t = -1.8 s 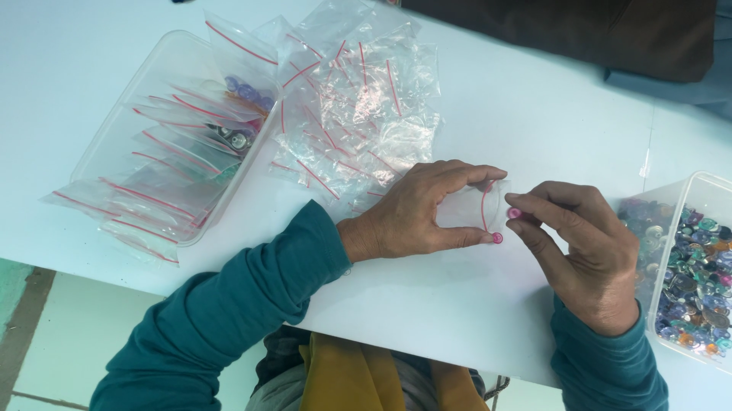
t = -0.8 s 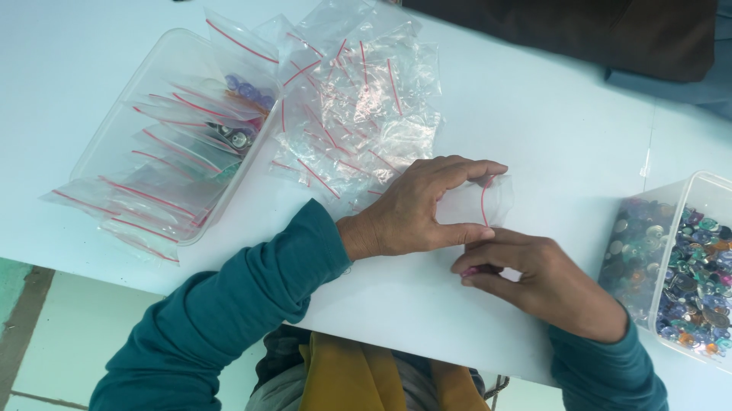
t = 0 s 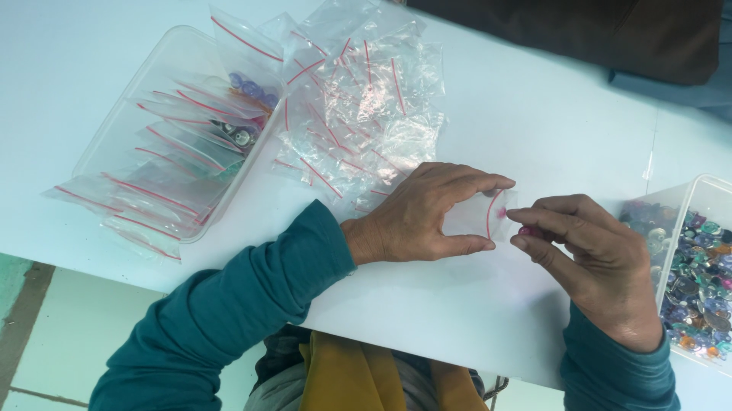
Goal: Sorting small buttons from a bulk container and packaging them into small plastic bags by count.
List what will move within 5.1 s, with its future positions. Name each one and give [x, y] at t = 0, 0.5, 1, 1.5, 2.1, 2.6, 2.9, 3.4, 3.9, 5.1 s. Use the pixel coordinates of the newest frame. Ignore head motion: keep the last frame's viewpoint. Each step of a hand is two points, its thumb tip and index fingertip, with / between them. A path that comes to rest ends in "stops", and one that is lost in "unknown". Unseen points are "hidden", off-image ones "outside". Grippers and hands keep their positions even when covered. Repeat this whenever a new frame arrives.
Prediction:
small clear zip bag with red seal: [478, 215] [479, 216] [499, 197] [496, 197] [528, 195] [525, 202] [527, 193] [507, 188] [512, 205] [523, 192]
left hand: [493, 248]/[510, 184] [493, 251]/[511, 186] [485, 214]/[521, 184] [482, 234]/[502, 200] [490, 235]/[506, 183] [494, 237]/[499, 205] [491, 215]/[491, 202] [488, 207]/[484, 205] [489, 213]/[479, 214] [488, 208]/[483, 207]
right hand: [518, 242]/[518, 216] [531, 232]/[534, 210] [514, 227]/[512, 188] [500, 217]/[496, 215] [510, 218]/[506, 218] [497, 216]/[495, 214] [498, 214]/[498, 207] [511, 202]/[502, 210] [493, 213]/[492, 211] [494, 207]/[491, 209]

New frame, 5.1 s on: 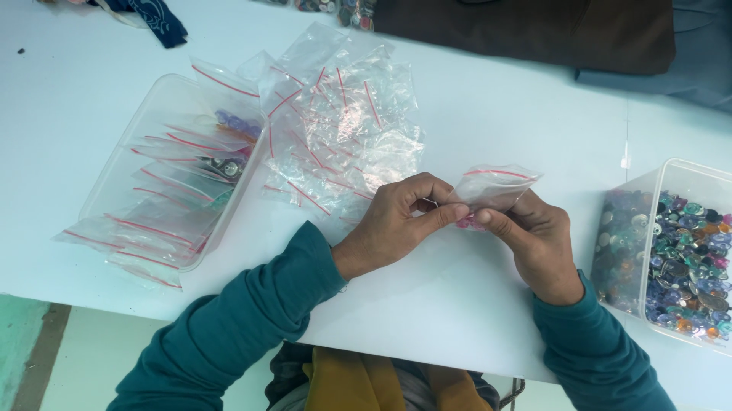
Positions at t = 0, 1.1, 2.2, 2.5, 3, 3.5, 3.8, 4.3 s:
small clear zip bag with red seal: [494, 192] [489, 187] [487, 198] [488, 199] [485, 201] [484, 207] [484, 205] [485, 196]
left hand: [462, 210]/[458, 210] [468, 216]/[460, 217] [461, 214]/[453, 220] [461, 212]/[452, 219] [462, 216]/[455, 215] [467, 233]/[457, 234] [468, 230]/[459, 231] [461, 207]/[457, 213]
right hand: [468, 209]/[467, 211] [466, 214]/[467, 213] [463, 210]/[462, 204] [464, 209]/[462, 203] [470, 210]/[470, 206] [485, 202]/[484, 206] [507, 197]/[501, 199] [477, 198]/[471, 205]

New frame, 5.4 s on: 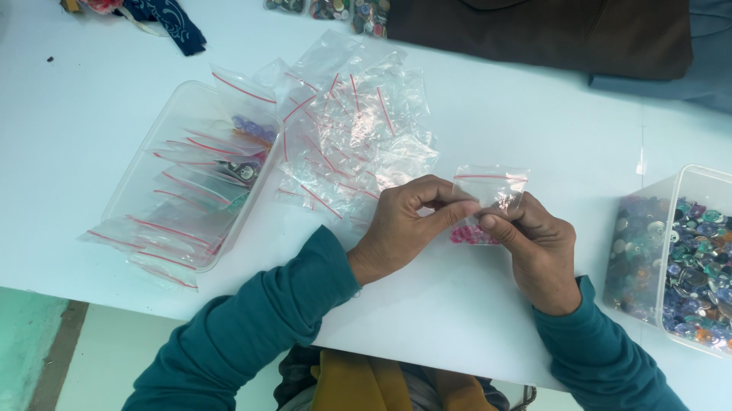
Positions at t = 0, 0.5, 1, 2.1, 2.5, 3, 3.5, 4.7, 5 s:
small clear zip bag with red seal: [487, 203] [486, 207] [493, 216] [496, 212] [495, 211] [496, 202] [495, 204] [496, 219] [485, 221]
left hand: [472, 206]/[474, 201] [474, 213]/[473, 212] [480, 228]/[475, 229] [477, 221]/[478, 211] [470, 207]/[469, 201] [467, 201]/[466, 197] [466, 201]/[465, 197] [471, 211]/[474, 206] [468, 205]/[472, 198]
right hand: [480, 216]/[476, 216] [486, 214]/[484, 212] [505, 212]/[508, 214] [510, 222]/[521, 216] [510, 220]/[522, 213] [527, 203]/[529, 198] [521, 206]/[525, 203] [464, 228]/[473, 225] [449, 235]/[451, 235]

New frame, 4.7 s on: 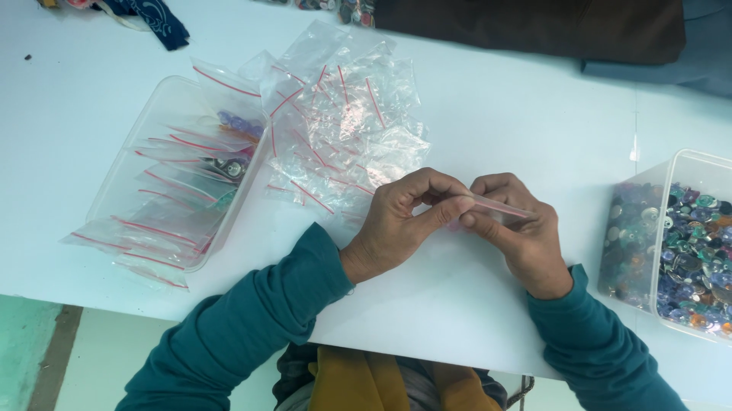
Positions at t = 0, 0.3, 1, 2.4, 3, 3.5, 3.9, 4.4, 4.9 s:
small clear zip bag with red seal: [489, 210] [479, 212] [489, 197] [261, 119] [242, 127] [232, 133] [223, 137] stops
left hand: [464, 202]/[467, 197] [461, 196]/[465, 189] [464, 202]/[464, 197] [216, 149]/[226, 134] [194, 153]/[201, 130] [288, 130]/[296, 79] [673, 222]/[684, 186] [674, 239]/[675, 257] [665, 229]/[667, 242]
right hand: [458, 220]/[468, 217] [443, 228]/[445, 227] [461, 215]/[460, 209] [224, 108]/[228, 98] [250, 114]/[244, 111] [377, 110]/[372, 98] [725, 231]/[712, 206] [725, 276]/[720, 245] [708, 262]/[699, 244]

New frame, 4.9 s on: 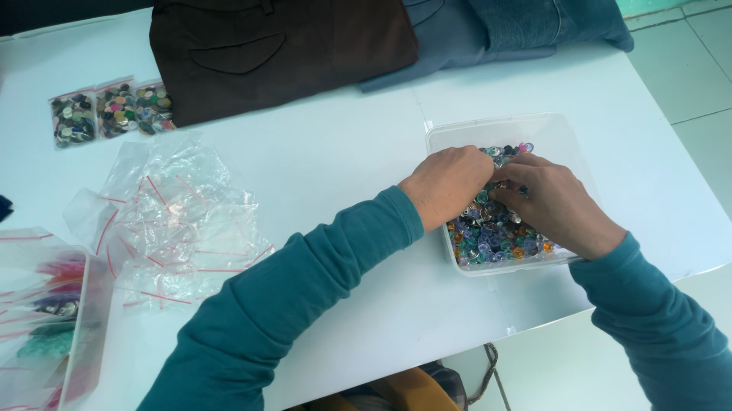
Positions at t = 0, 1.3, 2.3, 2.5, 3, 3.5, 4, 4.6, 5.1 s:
left hand: [463, 180]/[471, 190] [295, 216]/[289, 206] [482, 177]/[492, 188] [485, 193]/[488, 212] [461, 185]/[471, 193] [440, 153]/[450, 165] [304, 238]/[302, 230] [299, 236]/[295, 225] [436, 213]/[439, 231]
right hand: [497, 194]/[488, 182] [329, 215]/[320, 200] [524, 192]/[518, 187] [518, 197]/[510, 186] [509, 198]/[502, 191] [491, 186]/[482, 178] [338, 234]/[323, 223] [334, 227]/[321, 216] [501, 225]/[493, 216]

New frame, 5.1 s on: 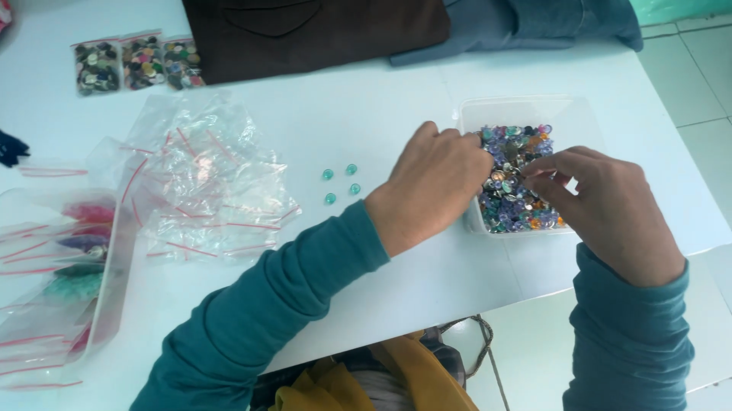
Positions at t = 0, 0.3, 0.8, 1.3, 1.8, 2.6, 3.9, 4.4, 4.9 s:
teal button: hidden hidden hidden hidden [392, 186] hidden [327, 222] hidden hidden
teal button: hidden hidden hidden hidden [448, 178] [354, 211] stops
left hand: [468, 172]/[470, 188] [502, 185]/[506, 200] [493, 188]/[498, 197] [496, 202]/[501, 192] [385, 190]/[379, 182] [333, 218]/[326, 210] [485, 193]/[494, 207] [491, 199]/[488, 188] [353, 242]/[346, 232]
right hand: [532, 182]/[523, 175] [558, 190]/[553, 184] [541, 186]/[539, 182] [543, 187]/[539, 185] [448, 187]/[454, 170] [369, 210]/[365, 197] [527, 213]/[519, 213] [529, 201]/[524, 195] [379, 238]/[377, 225]

